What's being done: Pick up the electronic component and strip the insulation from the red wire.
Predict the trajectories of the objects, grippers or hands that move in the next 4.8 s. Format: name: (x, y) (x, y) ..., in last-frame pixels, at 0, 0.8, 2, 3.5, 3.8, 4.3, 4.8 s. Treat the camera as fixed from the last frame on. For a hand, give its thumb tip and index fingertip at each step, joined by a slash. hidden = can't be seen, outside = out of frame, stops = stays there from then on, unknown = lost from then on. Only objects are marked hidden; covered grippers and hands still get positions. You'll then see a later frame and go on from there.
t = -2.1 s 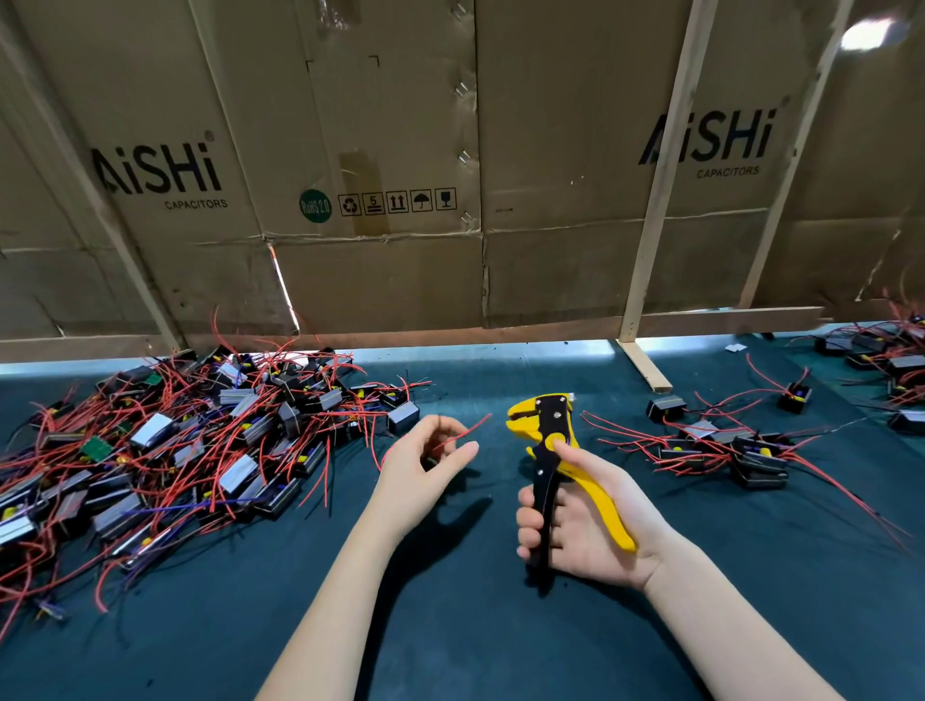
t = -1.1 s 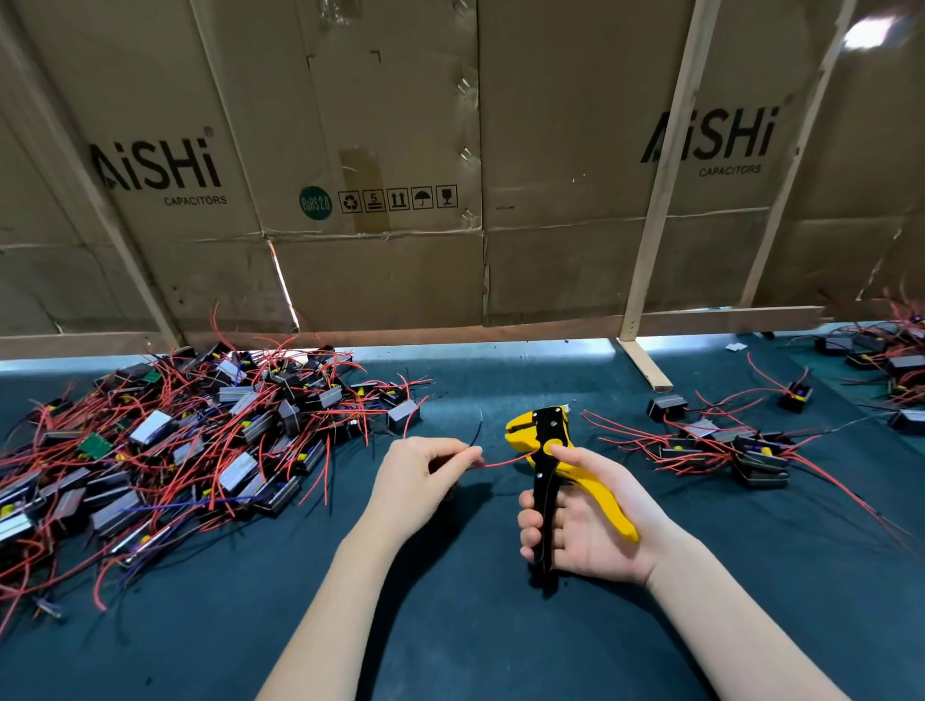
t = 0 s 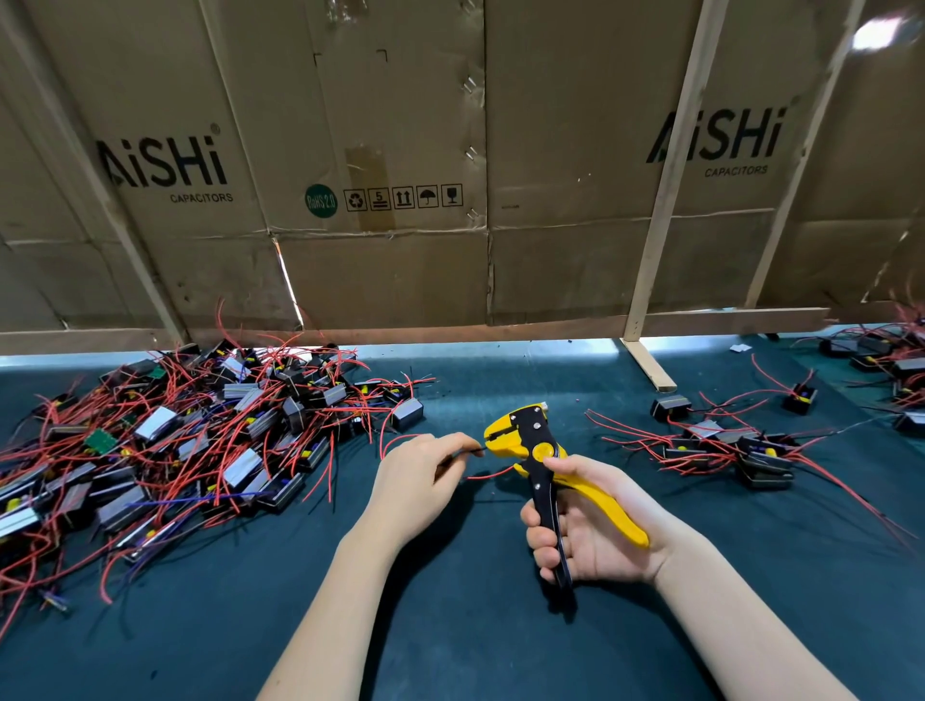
black component with red wires: (444, 464) (433, 468) (747, 388) stops
black component with red wires: (408, 413) (408, 413) (408, 413) (442, 470) stops
left hand: (463, 451)/(484, 449) (470, 471)/(461, 465) (377, 455)/(374, 418) (470, 457)/(474, 469) (464, 460)/(466, 475) stops
right hand: (536, 468)/(534, 529) (541, 455)/(525, 510) (541, 461)/(522, 504) (534, 472)/(526, 534) (537, 470)/(528, 532) (535, 468)/(534, 537) (545, 446)/(559, 507)

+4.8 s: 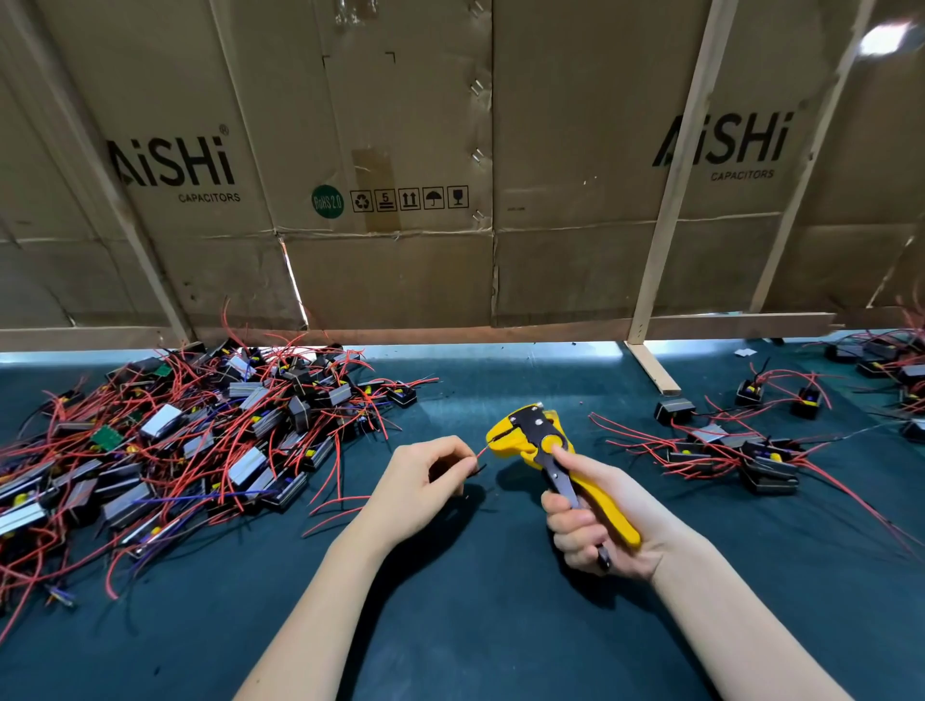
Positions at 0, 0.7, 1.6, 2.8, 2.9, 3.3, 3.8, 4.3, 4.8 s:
black component with red wires: (442, 470) (435, 478) (435, 466) (394, 503) (394, 503) (410, 495) (657, 389) (668, 419) (668, 419)
left hand: (472, 461)/(475, 477) (475, 482)/(465, 502) (466, 451)/(460, 473) (528, 431)/(508, 417) (516, 450)/(500, 419) (399, 533)/(389, 472) (610, 381)/(578, 281) (352, 406)/(363, 380) (397, 389)/(418, 351)
right hand: (549, 448)/(563, 510) (541, 467)/(536, 534) (538, 459)/(538, 536) (545, 460)/(524, 513) stops

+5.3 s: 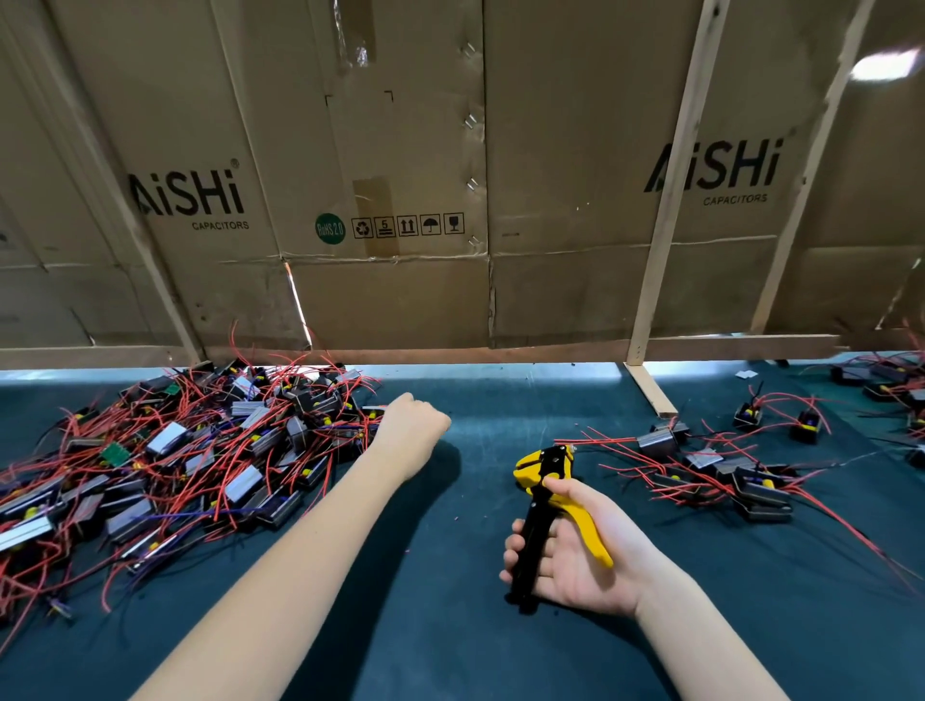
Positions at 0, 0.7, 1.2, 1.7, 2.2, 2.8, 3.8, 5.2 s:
black component with red wires: hidden hidden hidden hidden hidden hidden (463, 505) (438, 501)
black component with red wires: hidden hidden (409, 446) (418, 466) (410, 444) (401, 424) stops
left hand: (417, 427)/(432, 424) (454, 435)/(468, 424) (393, 461)/(408, 437) (426, 478)/(425, 459) (418, 457)/(394, 448) (388, 378)/(377, 373) (452, 482)/(451, 458) (461, 502)/(469, 492)

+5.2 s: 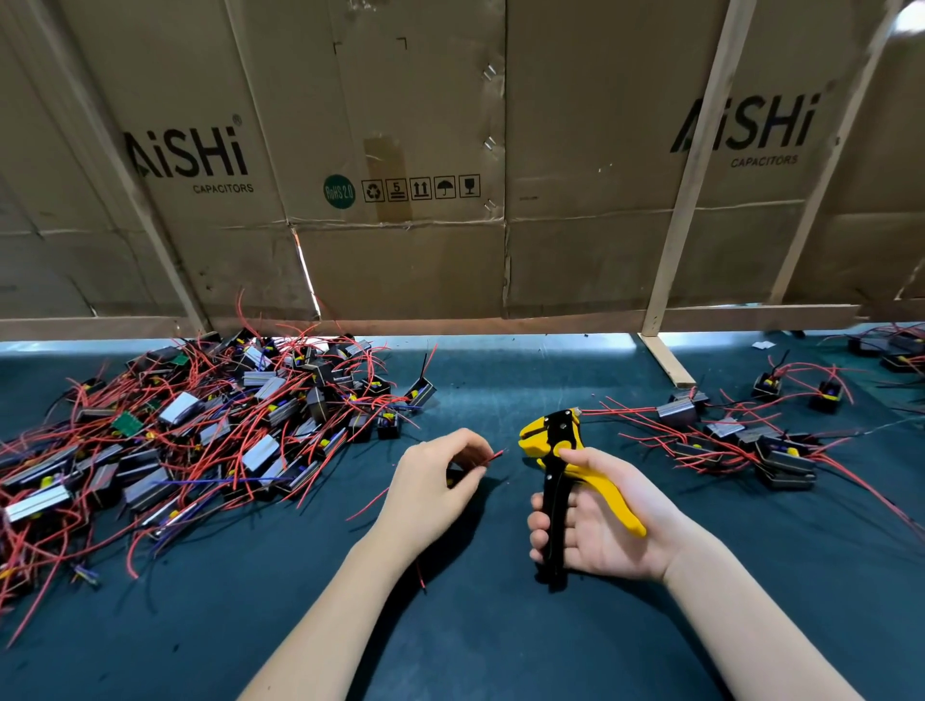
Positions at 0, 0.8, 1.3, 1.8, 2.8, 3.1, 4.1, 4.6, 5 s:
black component with red wires: (460, 470) (453, 469) (453, 469) (451, 471) (446, 467) (447, 473) (674, 423) stops
black component with red wires: (389, 423) (389, 423) (389, 423) (389, 423) (389, 423) (389, 423) (388, 421) (388, 420) (432, 461)
left hand: (482, 470)/(491, 461) (475, 451)/(476, 454) (475, 453)/(475, 456) (480, 465)/(481, 467) (471, 453)/(473, 458) (493, 477)/(474, 460) (394, 421)/(391, 415) (396, 438)/(379, 429) (422, 451)/(414, 452)
right hand: (551, 458)/(533, 509) (540, 469)/(541, 532) (548, 444)/(562, 516) (551, 458)/(538, 511) (559, 439)/(567, 508) (551, 450)/(535, 513) (550, 458)/(537, 512) stops

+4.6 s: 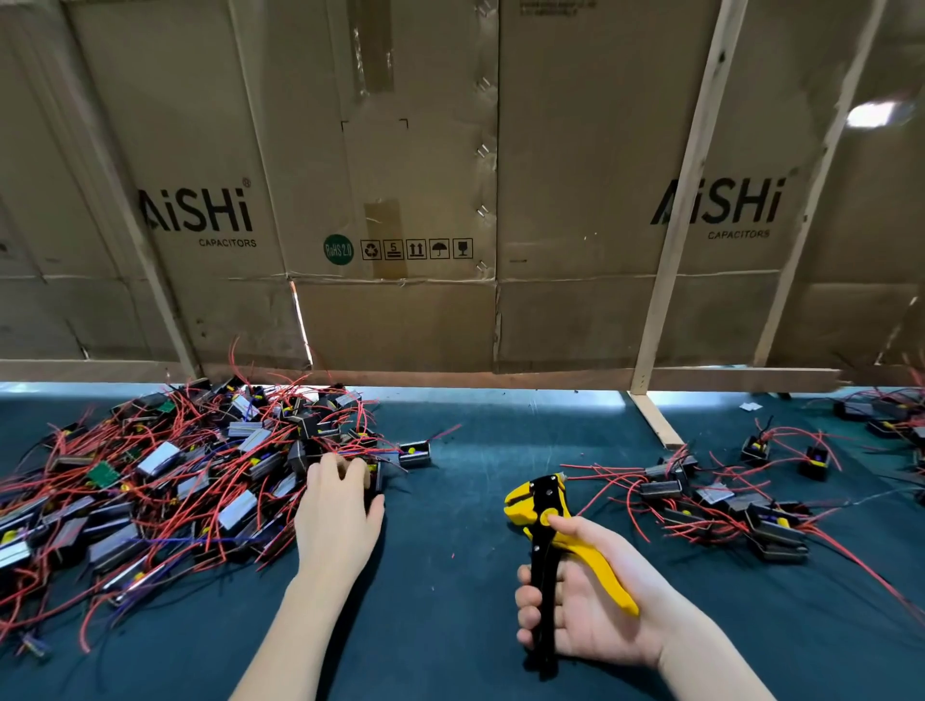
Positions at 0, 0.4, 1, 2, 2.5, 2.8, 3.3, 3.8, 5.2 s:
yellow and black wire stripper: (548, 532) (549, 531) (549, 530) (570, 490) (554, 518) (533, 536) (541, 530) (542, 526) (549, 532)
black component with red wires: (373, 477) (415, 524) (465, 557) (445, 559) (441, 547) (446, 550) (448, 552) (447, 548) (423, 534)
left hand: (380, 497)/(363, 486) (405, 513)/(397, 513) (459, 547)/(479, 539) (459, 521)/(457, 505) (459, 502)/(465, 499) (466, 504)/(462, 499) (466, 505)/(454, 499) (465, 506)/(460, 505) (450, 525)/(447, 528)
right hand: (538, 526)/(522, 586) (540, 525)/(525, 585) (540, 521)/(523, 581) (550, 528)/(529, 516) (542, 525)/(527, 583) (523, 539)/(515, 610) (527, 523)/(531, 607) (534, 515)/(523, 592) (533, 524)/(523, 585)

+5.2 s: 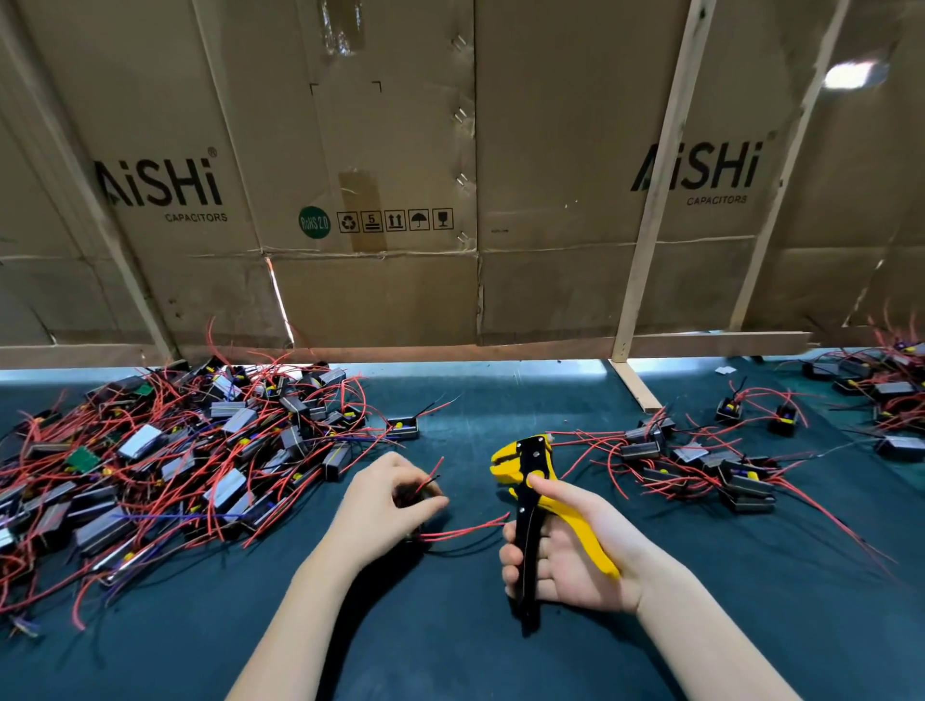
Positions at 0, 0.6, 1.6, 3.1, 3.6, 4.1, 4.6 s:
black component with red wires: (412, 503) (576, 424) (607, 430) stops
black component with red wires: (402, 428) (402, 428) (423, 475) (412, 488) (410, 489) (435, 491) (415, 488)
left hand: (439, 493)/(435, 496) (565, 442)/(552, 392) (423, 496)/(446, 465) (450, 486)/(460, 492) (451, 486)/(460, 492) (434, 490)/(442, 482) (449, 489)/(451, 488)
right hand: (518, 487)/(510, 545) (526, 489)/(512, 534) (524, 489)/(509, 538) (520, 490)/(512, 554) (519, 481)/(528, 554) (530, 467)/(523, 537) (518, 486)/(507, 546)

